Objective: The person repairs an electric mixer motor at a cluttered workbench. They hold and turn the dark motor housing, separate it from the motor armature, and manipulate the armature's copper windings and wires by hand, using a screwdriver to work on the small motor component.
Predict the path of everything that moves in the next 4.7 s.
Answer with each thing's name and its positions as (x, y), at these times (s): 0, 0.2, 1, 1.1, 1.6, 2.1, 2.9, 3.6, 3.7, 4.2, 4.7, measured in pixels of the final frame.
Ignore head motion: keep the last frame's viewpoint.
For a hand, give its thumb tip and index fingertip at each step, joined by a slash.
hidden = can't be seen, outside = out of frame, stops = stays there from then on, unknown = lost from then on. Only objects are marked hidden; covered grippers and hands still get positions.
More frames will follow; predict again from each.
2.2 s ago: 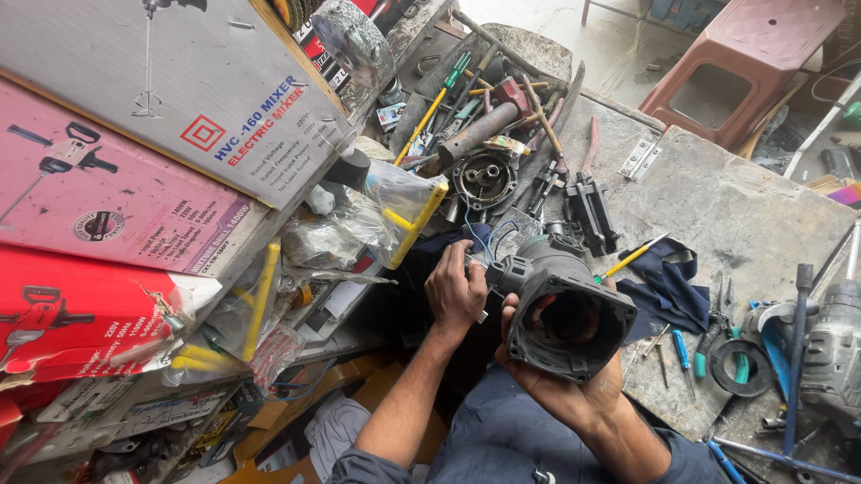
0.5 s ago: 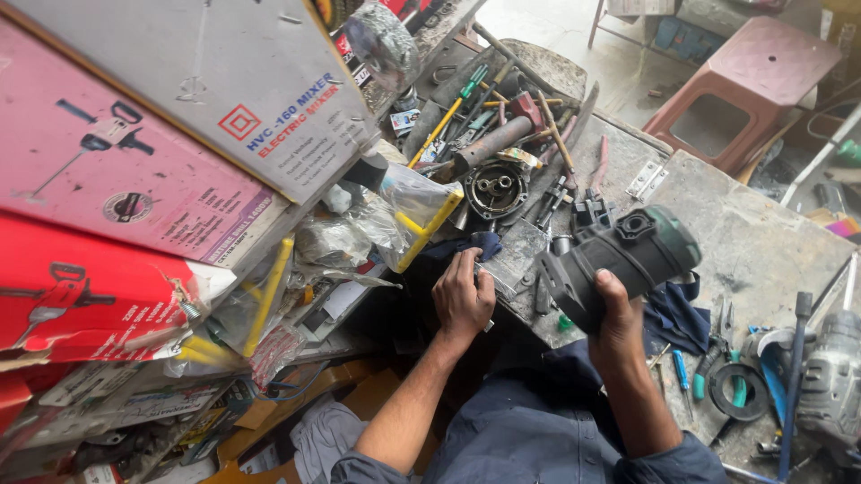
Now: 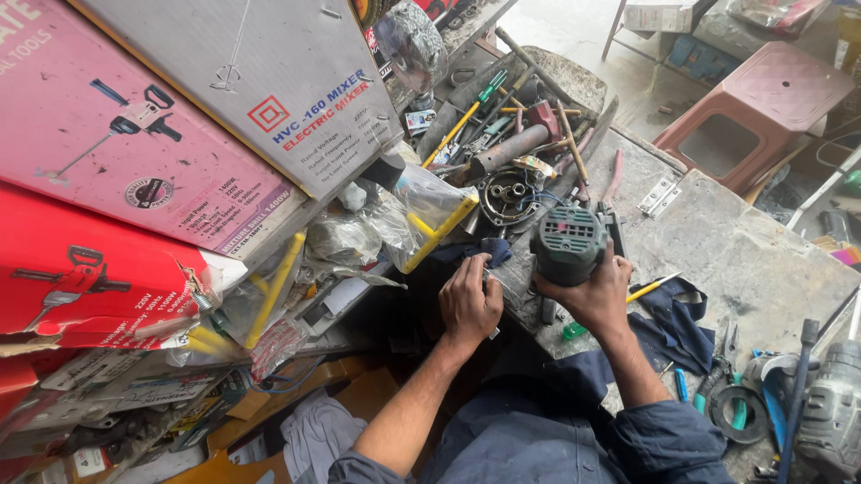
dark motor housing: (566, 255) (566, 252) (575, 263) (577, 263) (591, 303) (652, 332) (655, 336) (723, 380) (721, 382) (664, 356) (673, 354)
green vented end cap: (569, 231) (569, 227) (581, 250) (584, 252) (634, 303) hidden hidden hidden hidden hidden (748, 350)
right hand: (539, 283)/(591, 234) (535, 289)/(589, 232) (540, 283)/(562, 261) (541, 287)/(560, 265) (554, 326)/(583, 297) (690, 329)/(631, 296) (688, 340)/(640, 303) (762, 395)/(712, 344) (761, 397)/(712, 346) (726, 389)/(652, 325) (706, 380)/(651, 332)

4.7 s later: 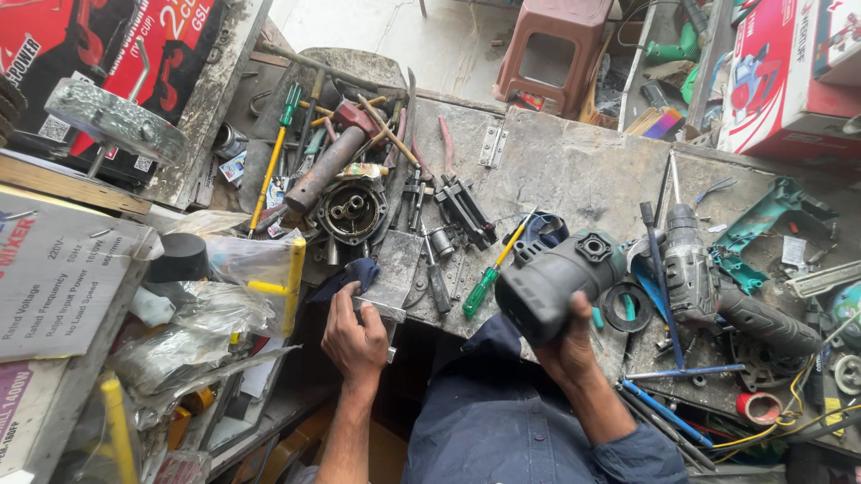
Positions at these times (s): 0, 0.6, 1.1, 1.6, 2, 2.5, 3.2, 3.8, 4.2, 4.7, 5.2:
dark motor housing: (558, 284) (534, 289) (536, 286) (537, 283) (539, 283) stops
green vented end cap: (609, 253) (537, 277) (541, 278) (541, 275) (545, 275) (547, 275) stops
grey cordless drill: (691, 273) (691, 273) (691, 273) (692, 268) (704, 267) (806, 289) (777, 334) (729, 264) (736, 265) (754, 271) (775, 252)
left hand: (365, 303)/(356, 283) (556, 324)/(515, 248) (563, 309)/(535, 249) (565, 306)/(536, 248) (568, 310)/(536, 246) (573, 320)/(513, 233) (575, 304)/(535, 247) (575, 304)/(534, 252) (574, 303)/(536, 251) (556, 308)/(551, 288) (546, 284)/(541, 279)
right hand: (587, 298)/(537, 270) (514, 297)/(547, 263) (678, 312)/(685, 272) (720, 305)/(714, 243) (699, 302)/(729, 251) (733, 305)/(748, 282) (726, 273)/(739, 249) (716, 242)/(729, 217) (718, 234)/(731, 207) (721, 224)/(736, 195) (722, 216)/(735, 185)

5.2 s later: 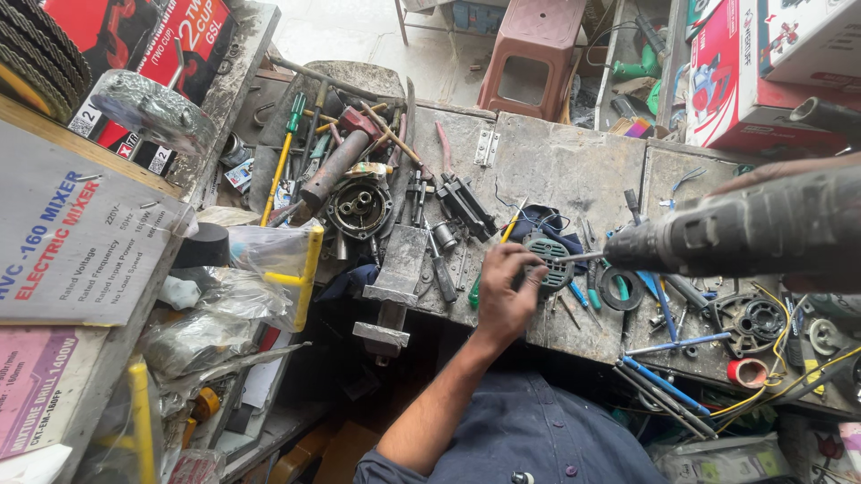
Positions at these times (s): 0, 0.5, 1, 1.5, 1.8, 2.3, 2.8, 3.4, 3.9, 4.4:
grey cordless drill: (747, 226) (725, 201) (708, 204) (700, 200) (714, 198) (725, 211) (758, 209) (717, 254) (681, 258) (673, 258)
left hand: (545, 269)/(541, 264) (525, 252)/(524, 239) (565, 261)/(546, 242) (565, 261)/(547, 242) (560, 259)/(551, 241) (550, 257)/(550, 247) (463, 246)/(469, 247) (475, 267)/(483, 260) (476, 266)/(483, 258) (495, 275)/(514, 242)
right hand: (696, 202)/(706, 173) (690, 194)/(699, 164) (692, 183)/(701, 152) (687, 179)/(696, 148) (688, 185)/(697, 153) (702, 192)/(712, 159) (704, 239)/(711, 201) (692, 280)/(736, 243) (682, 295)/(701, 234) (704, 304)/(705, 238)

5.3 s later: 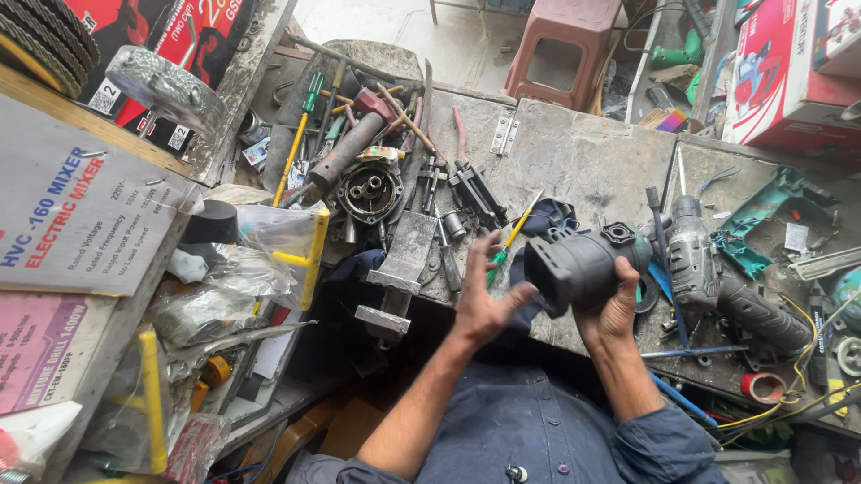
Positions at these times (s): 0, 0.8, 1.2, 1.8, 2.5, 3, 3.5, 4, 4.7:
dark motor housing: (583, 266) (597, 290) (594, 291) (594, 295) (544, 280) (542, 273) (554, 260) (526, 203) (568, 125)
green vented end cap: (642, 249) hidden hidden hidden (583, 272) (578, 240) (571, 207) (565, 172) (590, 166)
left hand: (534, 291)/(496, 233) (614, 348)/(568, 257) (608, 347)/(565, 259) (608, 355)/(570, 269) (526, 325)/(534, 275) (553, 309)/(508, 251) (579, 301)/(515, 240) (418, 269)/(388, 253) (409, 279)/(390, 254)
right hand: (623, 261)/(593, 242) (548, 300)/(557, 267) (547, 304)/(556, 270) (549, 307)/(557, 273) (541, 295)/(597, 262) (579, 266)/(544, 255) (591, 244)/(549, 234) (495, 226)/(514, 191) (512, 176)/(540, 141)

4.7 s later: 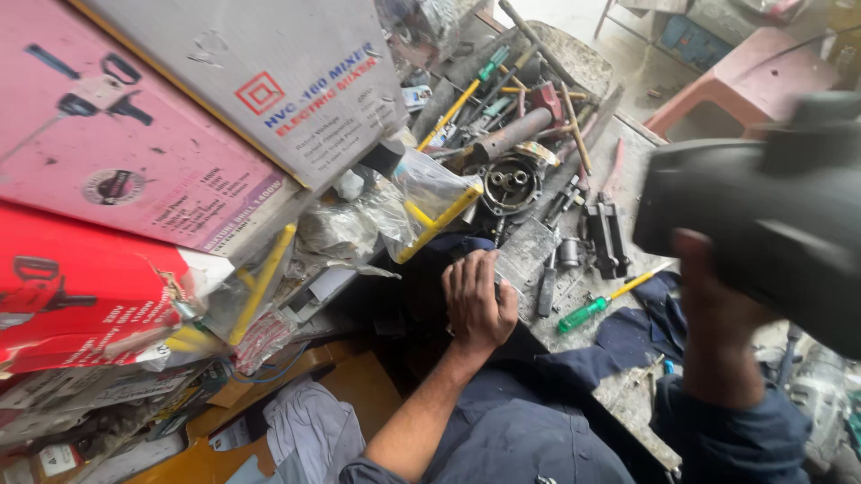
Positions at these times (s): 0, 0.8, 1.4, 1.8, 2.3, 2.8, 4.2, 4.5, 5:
dark motor housing: (760, 215) (739, 232) (767, 191) (574, 208) (690, 201) (661, 258) (651, 293) (636, 293) (621, 295)
green vented end cap: (755, 265) (814, 278) (685, 282) (625, 283) hidden hidden hidden hidden hidden
right hand: (680, 240)/(725, 218) (623, 234)/(662, 205) (676, 226)/(726, 187) (552, 249)/(573, 211) (618, 231)/(699, 178) (600, 280)/(664, 247) (630, 301)/(646, 275) (687, 282)/(639, 263) (665, 295)/(610, 267)

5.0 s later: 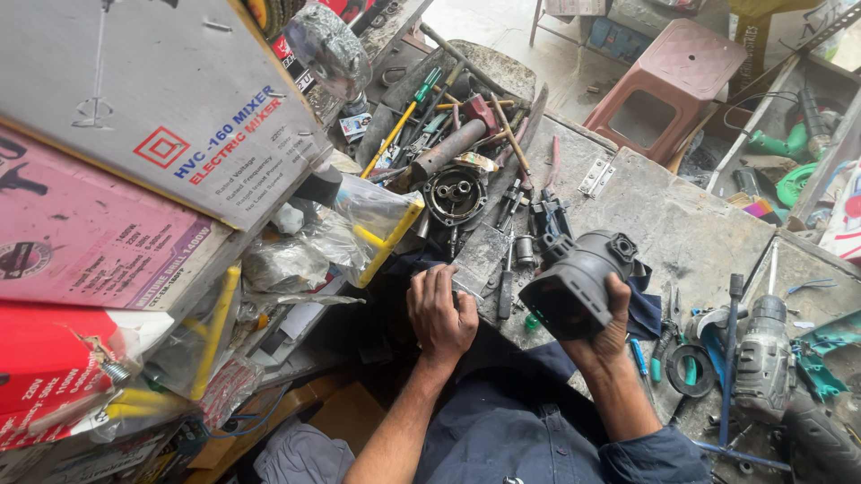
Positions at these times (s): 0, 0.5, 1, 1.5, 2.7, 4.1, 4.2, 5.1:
dark motor housing: (579, 284) (566, 273) (533, 223) (553, 217) (665, 210) (528, 222) (519, 205) (659, 147)
right hand: (616, 277)/(565, 259) (536, 292)/(563, 257) (506, 253)/(552, 205) (542, 240)/(565, 201) (560, 245)/(586, 193) (521, 249)/(547, 189) (517, 243)/(546, 184) (592, 225)/(633, 148)

